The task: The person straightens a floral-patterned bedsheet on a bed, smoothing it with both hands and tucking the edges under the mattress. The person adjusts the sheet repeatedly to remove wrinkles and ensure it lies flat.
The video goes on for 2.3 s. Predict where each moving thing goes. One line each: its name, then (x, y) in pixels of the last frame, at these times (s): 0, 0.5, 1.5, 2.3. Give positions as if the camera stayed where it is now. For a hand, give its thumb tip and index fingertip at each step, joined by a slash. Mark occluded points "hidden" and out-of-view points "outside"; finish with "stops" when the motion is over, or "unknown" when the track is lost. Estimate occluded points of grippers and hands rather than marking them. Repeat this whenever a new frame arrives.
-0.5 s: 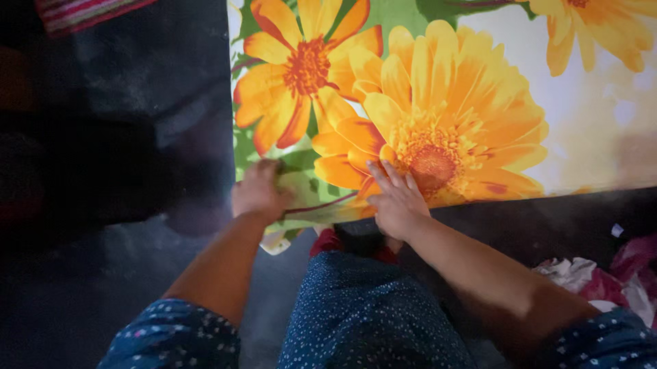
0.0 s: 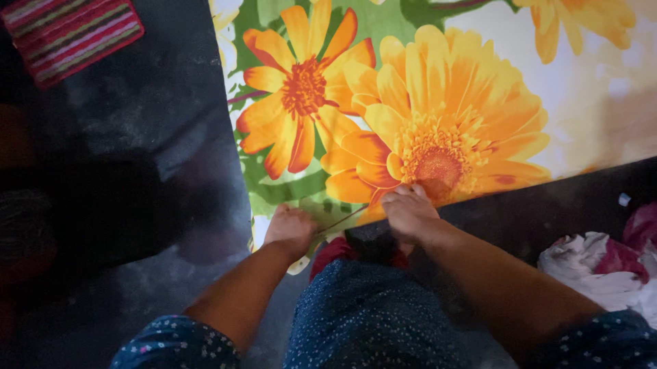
orange floral bedsheet: (426, 103) (429, 104) (429, 105) outside
left hand: (308, 236)/(308, 237) (305, 231)/(300, 200) (286, 241)/(279, 209) (306, 193)/(302, 186)
right hand: (402, 235)/(387, 214) (419, 222)/(407, 209) (406, 225)/(401, 192) outside

